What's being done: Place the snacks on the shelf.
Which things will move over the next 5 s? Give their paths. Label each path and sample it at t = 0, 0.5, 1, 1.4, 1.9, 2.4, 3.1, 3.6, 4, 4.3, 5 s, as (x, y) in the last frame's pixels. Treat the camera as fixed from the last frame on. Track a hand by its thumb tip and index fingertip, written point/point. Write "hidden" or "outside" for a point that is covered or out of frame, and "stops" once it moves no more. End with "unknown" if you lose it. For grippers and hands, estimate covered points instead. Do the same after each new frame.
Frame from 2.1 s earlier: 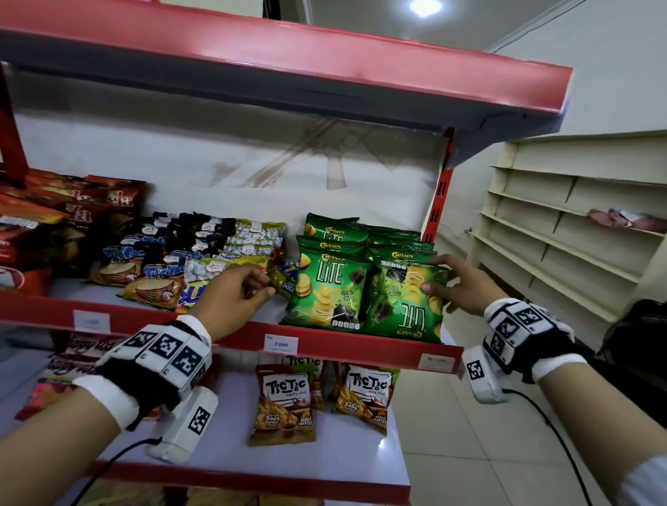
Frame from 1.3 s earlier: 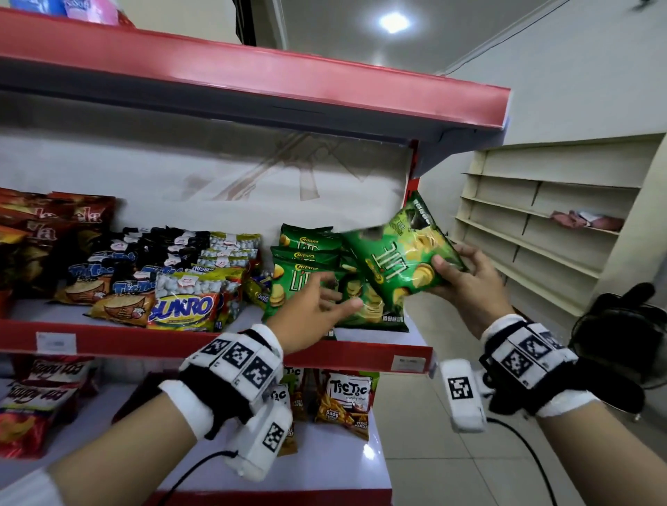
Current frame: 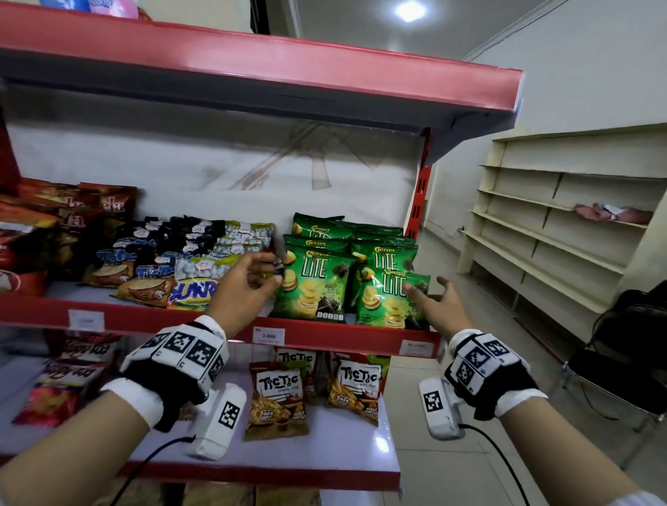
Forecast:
green Chitato Lite chip bag: (392, 300) (388, 295) (383, 290) stops
yellow Sukro snack packet: (270, 275) (270, 275) (270, 275) (273, 280) (274, 282) (269, 267) (216, 198) (244, 232) (222, 245) (225, 270) (218, 288)
left hand: (281, 276)/(277, 258) (220, 275)/(207, 242) (214, 281)/(223, 254) (214, 280)/(224, 255) (215, 281)/(224, 255) (214, 282)/(223, 258) (205, 200)/(213, 196) (212, 244)/(218, 219) (205, 234)/(213, 222) (180, 280)/(160, 278) (194, 260)/(204, 273)
right hand: (404, 285)/(434, 279) (283, 239)/(283, 240) (272, 259)/(276, 249) (270, 263)/(283, 261) (269, 271)/(284, 262) (268, 252)/(277, 255) (252, 199)/(239, 199) (256, 232)/(265, 215) (225, 241)/(233, 228) (231, 272)/(239, 254) (220, 291)/(245, 273)

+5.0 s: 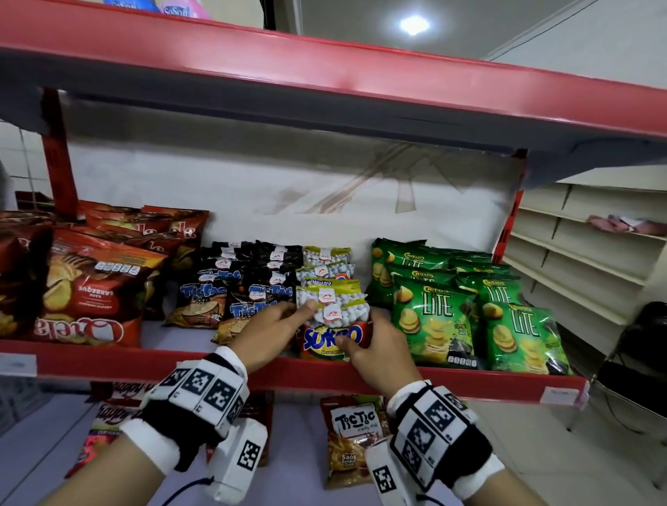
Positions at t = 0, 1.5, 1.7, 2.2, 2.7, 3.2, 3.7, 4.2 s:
left hand: (310, 299)/(310, 311) (322, 220)/(306, 242) (325, 220)/(310, 243) (329, 221)/(313, 238) (324, 220)/(313, 231) (314, 235)/(306, 259) (319, 271)/(312, 282) (318, 334)/(315, 285)
right hand: (338, 334)/(357, 311) (337, 222)/(350, 238) (340, 219)/(350, 241) (345, 224)/(353, 243) (345, 223)/(355, 239) (349, 233)/(364, 261) (345, 302)/(343, 270) (332, 327)/(346, 276)

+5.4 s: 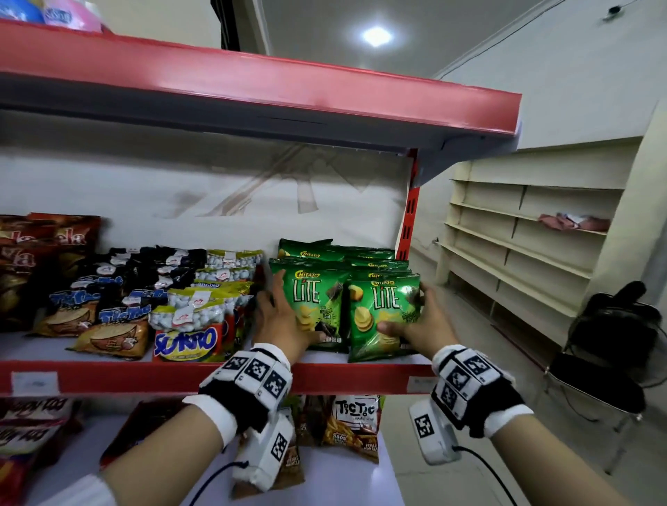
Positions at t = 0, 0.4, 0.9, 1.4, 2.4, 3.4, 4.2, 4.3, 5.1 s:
black and blue TicTac packet: (117, 330) (117, 330) (117, 330) (133, 318) (149, 310) (144, 310) (135, 311) (134, 310) hidden
black and blue TicTac packet: (69, 312) (69, 312) (69, 312) (69, 312) (81, 299) (73, 290) (66, 290) stops
left hand: (325, 336)/(279, 269) (327, 339)/(278, 267) (316, 309)/(283, 252) (123, 299)/(104, 293) (77, 314)/(45, 286) (119, 311)/(108, 292) (116, 315)/(116, 293) (115, 317)/(114, 292) outside
right hand: (377, 327)/(410, 285) (376, 327)/(410, 303) (401, 272)/(427, 247) (219, 258)/(213, 245) (117, 327)/(139, 327) (109, 324)/(130, 311) (101, 325)/(114, 312) (98, 324)/(114, 312) outside

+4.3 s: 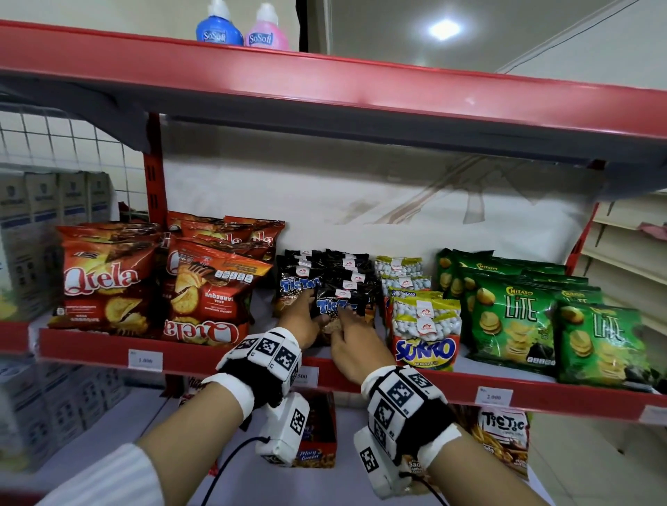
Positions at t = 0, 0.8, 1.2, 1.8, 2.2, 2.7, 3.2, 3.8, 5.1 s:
red Qtela chip bag: (212, 295) (212, 295) (211, 298) (233, 240) (214, 255) (207, 290) (200, 293) (207, 297) (205, 295)
left hand: (324, 317)/(314, 293) (169, 276)/(172, 282) (88, 253)/(81, 248) (150, 247)/(143, 226) (165, 229)/(175, 224) (170, 277)/(142, 221) (169, 270)/(172, 239) (171, 247)/(176, 254) (168, 247)/(185, 251)
right hand: (334, 325)/(334, 313) (286, 278)/(281, 256) (189, 293)/(221, 230) (247, 238)/(288, 206) (216, 287)/(262, 229) (200, 313)/(228, 287) (237, 228)/(268, 227) (234, 231)/(239, 219) (226, 238)/(228, 233)

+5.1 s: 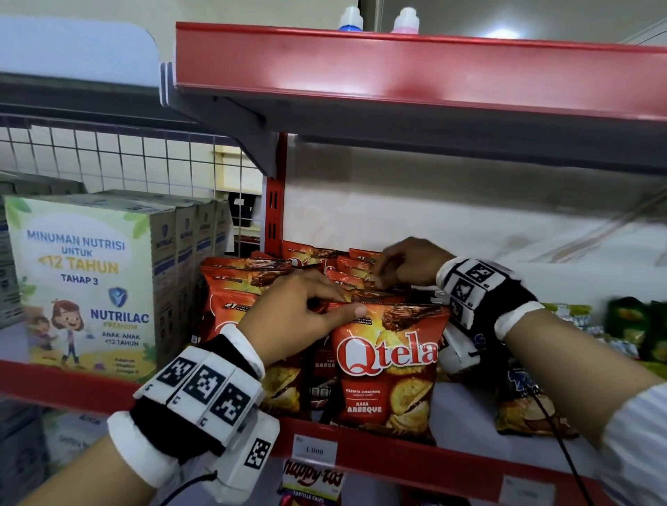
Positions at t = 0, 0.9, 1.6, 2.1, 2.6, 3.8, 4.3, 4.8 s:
red Qtela chip bag: (388, 368) (381, 370) (384, 368) (402, 370) stops
red Qtela chip bag: (250, 344) (250, 344) (250, 344) (250, 344) (267, 348) (276, 351) (273, 354) (269, 357)
left hand: (363, 311)/(352, 306) (358, 314)/(353, 305) (367, 302)/(338, 295) (373, 295)/(341, 291) (214, 291)/(204, 284) (220, 260)/(234, 243) (243, 322)/(218, 251) (235, 330)/(211, 253)
right hand: (372, 281)/(373, 275) (392, 300)/(394, 292) (376, 347)/(356, 299) (390, 338)/(374, 296) (383, 296)/(373, 266) (298, 229)/(293, 230) (297, 261)/(298, 258) (322, 240)/(313, 239)

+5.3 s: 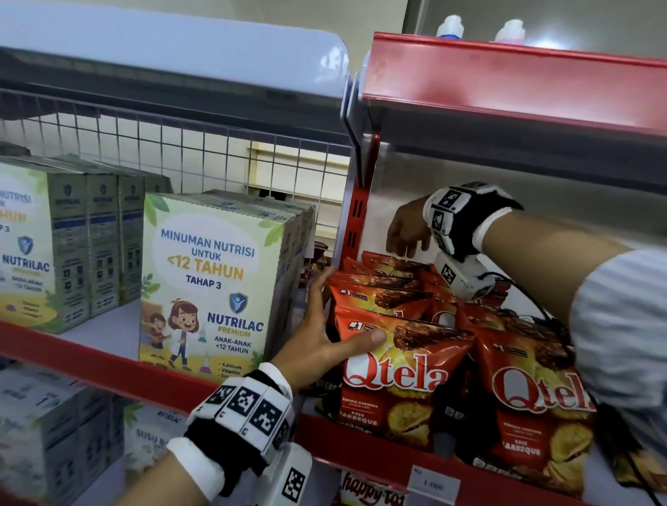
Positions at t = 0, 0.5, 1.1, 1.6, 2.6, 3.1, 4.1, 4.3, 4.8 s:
black and blue TicTac packet: (650, 448) (650, 448) (650, 448) (650, 448) (650, 448) (650, 448) (639, 428) (613, 422) (632, 408)
red Qtela chip bag: (534, 409) (534, 409) (534, 409) (534, 409) (497, 394) (497, 398) stops
red Qtela chip bag: (394, 378) (391, 378) (388, 378) (403, 385) (381, 370) (373, 369) (393, 383) stops
left hand: (378, 338)/(339, 260) (369, 333)/(348, 276) (370, 332)/(346, 274) (392, 373)/(328, 270) (392, 374)/(346, 301) (384, 380)/(328, 301) (420, 403)/(363, 349) (535, 462)/(478, 393) outside
right hand: (399, 250)/(393, 250) (395, 259)/(386, 262) (380, 273)/(368, 270) (433, 216)/(423, 218) (500, 423)/(607, 325) (491, 442)/(576, 344) (653, 431)/(648, 409) (638, 458)/outside (577, 419)/(631, 374)

